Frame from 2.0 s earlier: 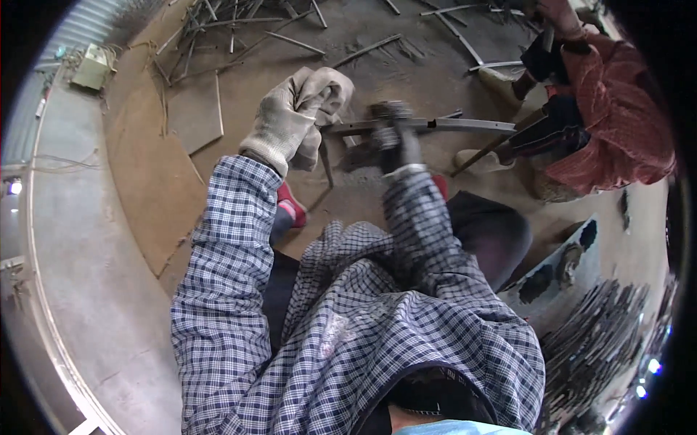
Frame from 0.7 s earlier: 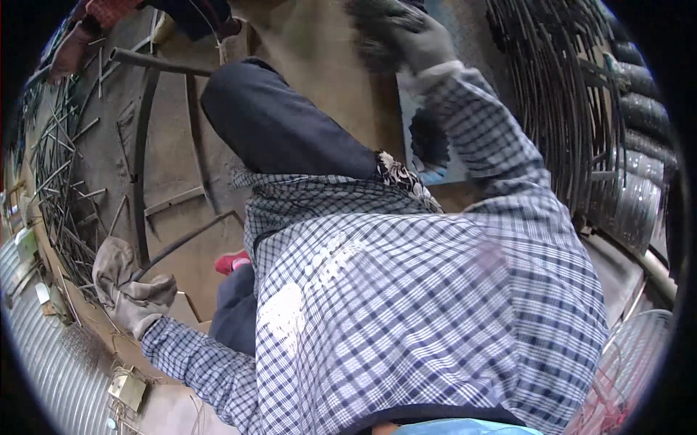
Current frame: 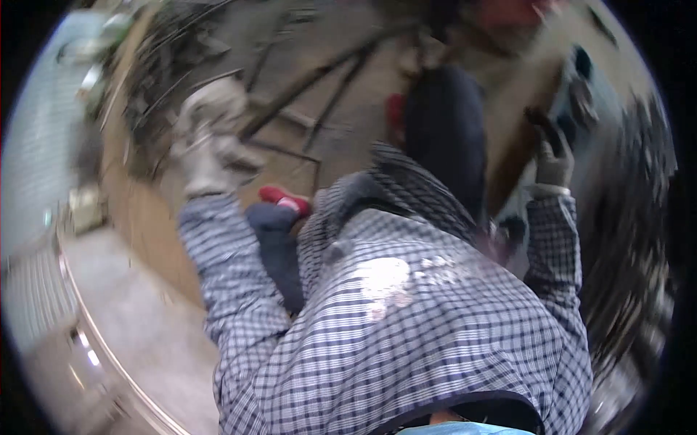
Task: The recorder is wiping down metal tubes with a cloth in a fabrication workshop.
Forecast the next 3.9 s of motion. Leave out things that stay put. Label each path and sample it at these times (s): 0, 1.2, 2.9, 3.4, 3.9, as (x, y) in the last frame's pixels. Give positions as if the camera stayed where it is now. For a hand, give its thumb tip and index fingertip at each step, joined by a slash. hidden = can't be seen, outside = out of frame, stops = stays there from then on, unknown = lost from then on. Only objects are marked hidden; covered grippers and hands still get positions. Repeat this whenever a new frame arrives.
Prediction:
H-shaped metal tube frame: (305, 82) (302, 67) (215, 96) (279, 51) (257, 66)
gray-beige wiping cloth: (216, 109) (282, 143) (270, 18) (358, 19) (330, 34)
left hand: (210, 109)/(210, 110) (215, 111)/(214, 114) (118, 118)/(144, 125) (121, 82)/(148, 96) (113, 115)/(139, 122)
right hand: (529, 132)/(533, 116) (262, 127)/(260, 115) outside/(257, 7) (346, 26)/(348, 21) (328, 40)/(324, 34)

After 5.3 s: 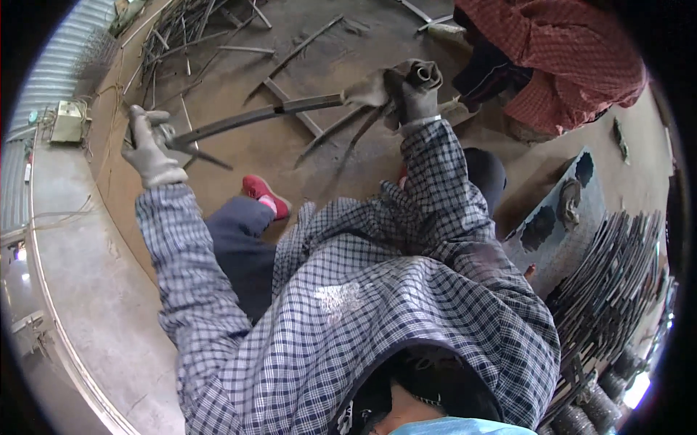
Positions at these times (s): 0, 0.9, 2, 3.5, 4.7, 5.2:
H-shaped metal tube frame: (280, 109) (278, 113) (234, 137) (230, 143) (196, 117) (187, 121)
gray-beige wiping cloth: (387, 85) (367, 41) (293, 65) (295, 95) (343, 109) (289, 105)
left hand: (141, 107)/(160, 115) (157, 137)/(179, 141) (144, 163)/(162, 163) (146, 197)/(161, 190) (118, 58)/(129, 67) (111, 66)/(122, 74)
right hand: (393, 71)/(404, 66) (379, 21)/(380, 6) (288, 84)/(292, 35) (281, 111)/(286, 89) (334, 108)/(337, 104) (269, 106)/(270, 97)

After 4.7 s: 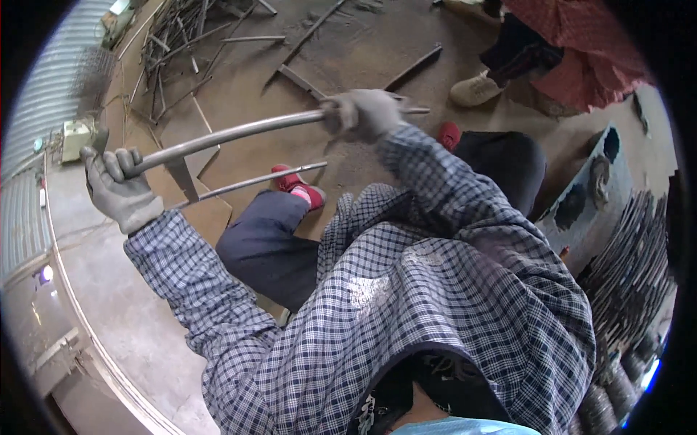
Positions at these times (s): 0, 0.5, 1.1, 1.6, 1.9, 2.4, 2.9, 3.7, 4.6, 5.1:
H-shaped metal tube frame: (183, 179) (176, 182) (179, 201) (183, 170) (180, 144) (165, 74) outside (325, 75) (323, 98) (281, 144)
gray-beige wiping cloth: (340, 116) (279, 128) (390, 117) (312, 118) (413, 152) (389, 171) (393, 121) (425, 10) (413, 37) (363, 87)
left hand: (84, 153)/(98, 159) (80, 164)/(95, 169) (89, 173)/(102, 190) (97, 132)/(108, 121) (102, 103)/(115, 104) (84, 52)/(91, 63) (95, 35)/(146, 18) (77, 188)/(127, 182) (163, 145)/(191, 134) (181, 174)/(198, 173)
right hand: (329, 119)/(333, 111) (258, 135)/(258, 121) (380, 116)/(380, 113) (305, 119)/(306, 107) (402, 136)/(397, 141) (382, 162)/(387, 163) (405, 116)/(405, 109) outside outside (332, 59)/(311, 32)

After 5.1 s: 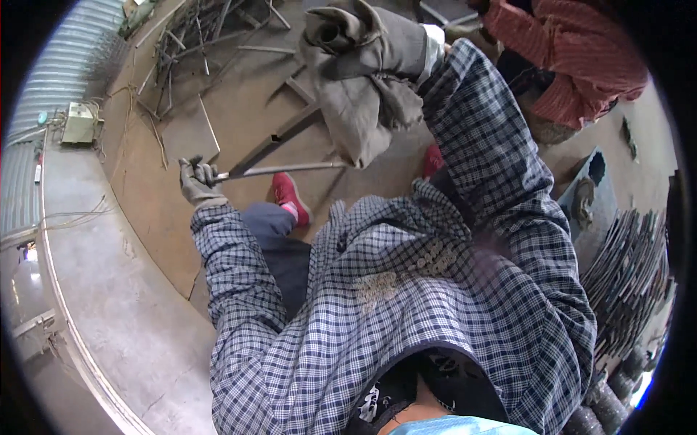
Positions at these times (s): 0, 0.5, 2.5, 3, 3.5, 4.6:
H-shaped metal tube frame: (274, 139) (275, 139) (278, 143) (270, 133) (239, 128) (229, 139)
gray-beige wiping cloth: (351, 87) (348, 68) (276, 56) (238, 77) (239, 99) (376, 107)
left hand: (178, 161)/(194, 163) (179, 168)/(197, 164) (285, 132)/(249, 91) (248, 86)/(237, 66) (250, 120)/(243, 107) (246, 134)/(240, 133)
right hand: (328, 61)/(313, 37) (331, 65)/(319, 33) (258, 52)/(269, 31) (241, 86)/(239, 57) (254, 113)/(232, 75) (363, 109)/(361, 103)

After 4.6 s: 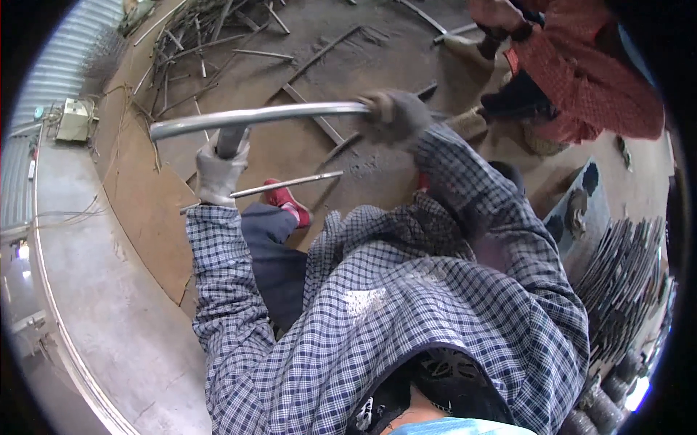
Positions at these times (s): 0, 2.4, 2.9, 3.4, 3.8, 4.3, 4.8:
H-shaped metal tube frame: (229, 144) (186, 160) (215, 132) (581, 171) (598, 223) (597, 229) (604, 217)
gray-beige wiping cloth: (378, 116) (448, 147) (326, 159) (508, 236) (493, 259) (480, 257) (486, 252)
left hand: (246, 140)/(240, 138) (210, 134)/(211, 127) (155, 90)/(158, 39) (590, 176)/(601, 161) (570, 252)/(578, 235) (560, 248)/(570, 230) (569, 241)/(576, 227)
right hand: (365, 118)/(363, 112) (459, 134)/(455, 133) (325, 170)/(334, 166) (503, 238)/(508, 236) (495, 260)/(492, 246) (474, 262)/(488, 245) (484, 256)/(495, 247)

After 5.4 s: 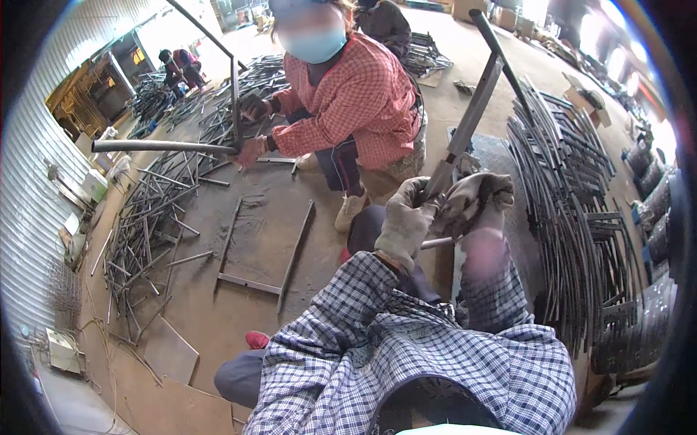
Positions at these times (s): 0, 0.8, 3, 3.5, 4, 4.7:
H-shaped metal tube frame: (455, 156) (471, 153) (629, 288) (627, 307) (612, 313) (612, 313)
gray-beige wiping cloth: (474, 201) (433, 161) (602, 274) (607, 325) (575, 380) (589, 342)
left hand: (437, 198)/(434, 185) (445, 212)/(436, 181) (245, 237)/(258, 239) (238, 247)/(243, 255) (245, 245)/(249, 254) (238, 262)/(247, 267)
right hand: (489, 183)/(474, 179) (456, 162)/(458, 153) unknown

